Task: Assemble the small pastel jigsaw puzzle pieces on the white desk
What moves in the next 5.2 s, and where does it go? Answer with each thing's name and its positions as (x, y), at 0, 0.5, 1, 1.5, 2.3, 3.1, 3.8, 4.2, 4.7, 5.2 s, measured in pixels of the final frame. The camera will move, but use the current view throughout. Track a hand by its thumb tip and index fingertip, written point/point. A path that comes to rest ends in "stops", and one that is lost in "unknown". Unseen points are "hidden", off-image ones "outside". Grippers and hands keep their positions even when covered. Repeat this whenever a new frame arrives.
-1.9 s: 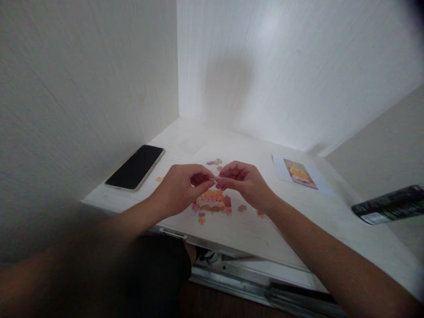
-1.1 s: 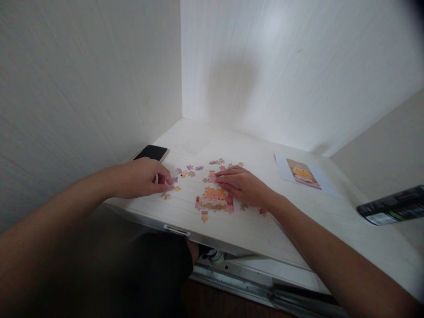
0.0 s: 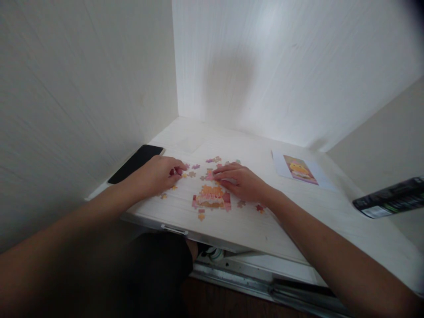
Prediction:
yellow puzzle piece with black eye: (182, 173) (184, 175) (189, 175) (218, 178) stops
left hand: (182, 175)/(186, 170) (183, 177)/(187, 170) (189, 179)/(193, 173) (216, 180)/(218, 173) (208, 185)/(210, 188) (211, 189)/(211, 191) (211, 191)/(211, 192) (212, 193)/(213, 192) (206, 182)/(216, 175) (182, 163)/(190, 160)
right hand: (221, 181)/(211, 181) (220, 182)/(210, 181) (219, 182)/(211, 180) (219, 179)/(211, 178) (220, 184)/(214, 184) (222, 185)/(215, 187) (226, 187)/(213, 185) (228, 183)/(213, 185) (218, 182)/(215, 172) (220, 182)/(215, 175)

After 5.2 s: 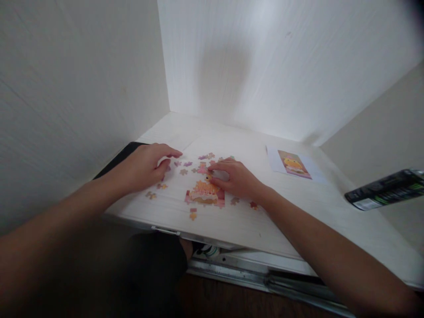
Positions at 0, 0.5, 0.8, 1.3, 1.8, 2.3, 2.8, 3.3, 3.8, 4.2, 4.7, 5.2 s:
small yellow puzzle piece: hidden (152, 177) (152, 177) (151, 177) (150, 177) (155, 175) (185, 177) (190, 179) (191, 180) (191, 181) (184, 186) (184, 186)
assembled orange and pink puzzle section: (205, 194) (206, 196) (210, 200) stops
left hand: (171, 161)/(180, 157) (154, 170)/(160, 171) (161, 188)/(162, 185) (156, 176)/(160, 176) (146, 178)/(156, 175) (156, 175)/(164, 171) (185, 181)/(187, 178) (189, 184)/(190, 179) (194, 184)/(190, 180) (194, 184)/(188, 182) (183, 176)/(185, 172) (183, 182)/(184, 184)
right hand: (212, 179)/(208, 172) (210, 186)/(206, 172) (213, 191)/(206, 172) (211, 182)/(202, 174) (211, 180)/(203, 175) (212, 181)/(203, 176) (213, 179)/(202, 177) (213, 182)/(201, 178) (211, 182)/(202, 178) (211, 181)/(202, 180) (212, 179)/(203, 178) (239, 149)/(236, 144)

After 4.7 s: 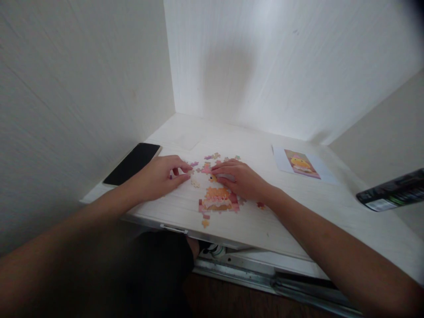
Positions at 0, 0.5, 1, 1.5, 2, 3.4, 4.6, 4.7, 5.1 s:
second yellow puzzle piece with black eye: hidden (264, 199) (264, 199) (264, 199) (264, 199) (264, 199) (266, 188) (266, 187) (268, 193)
left hand: (191, 175)/(192, 172) (190, 181)/(192, 183) (177, 171)/(181, 172) (170, 165)/(174, 165) (170, 184)/(180, 177) (153, 189)/(164, 183) (122, 185)/(122, 168) (124, 185)/(124, 168) (127, 184)/(128, 167)
right hand: (219, 178)/(209, 178) (245, 148)/(242, 143) (246, 153)/(243, 148) (242, 167)/(237, 161) (243, 164)/(238, 159) (256, 148)/(250, 145) (266, 189)/(266, 188) (269, 189)/(268, 188) (271, 201)/(267, 197)

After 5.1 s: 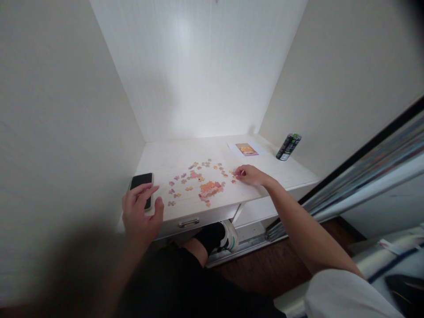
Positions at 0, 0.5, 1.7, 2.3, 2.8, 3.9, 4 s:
second yellow puzzle piece with black eye: (235, 174) (238, 176) (248, 184) (244, 179) (208, 178) (194, 183) (193, 183)
left hand: (160, 197)/(158, 188) (162, 198)/(160, 188) (193, 188)/(196, 184) (188, 190)/(191, 183) (191, 192)/(193, 185) stops
right hand: (238, 177)/(235, 177) (239, 176)/(238, 176) (250, 187)/(246, 185) (247, 183)/(242, 181) (212, 181)/(207, 180) (197, 185)/(195, 187) (197, 185)/(194, 186)

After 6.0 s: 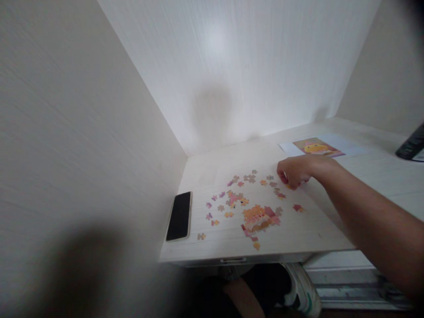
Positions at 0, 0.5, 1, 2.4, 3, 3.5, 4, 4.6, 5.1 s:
right hand: (296, 188)/(289, 186) (292, 189)/(287, 187) (237, 194)/(231, 199) (236, 208)/(233, 208) (237, 209)/(236, 211) (238, 207)/(235, 211) (239, 206)/(235, 210) (236, 191)/(230, 190) (236, 190)/(230, 188)

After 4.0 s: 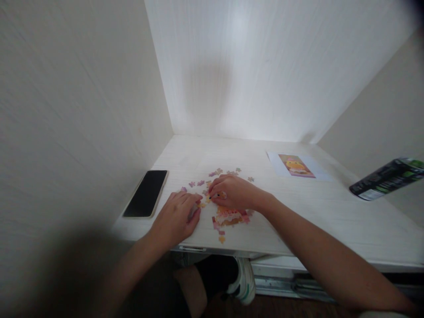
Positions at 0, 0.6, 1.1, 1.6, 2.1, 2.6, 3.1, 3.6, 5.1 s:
orange and gray puzzle piece: (167, 220) (167, 220) (167, 220) (167, 220) (167, 220) (167, 220) (167, 220) (170, 220) (208, 196)
left hand: (198, 209)/(202, 201) (198, 208)/(200, 196) (200, 209)/(203, 195) (201, 214)/(202, 196) (188, 194)/(189, 195) (177, 186)/(177, 190) (171, 199)/(176, 198) (168, 221)/(171, 223) (205, 205)/(209, 202)
right hand: (216, 199)/(211, 202) (218, 184)/(211, 181) (218, 182)/(212, 179) (205, 208)/(200, 206) (216, 177)/(210, 173) (220, 179)/(214, 177) (231, 187)/(227, 187) (222, 180)/(218, 180) (214, 200)/(209, 198)

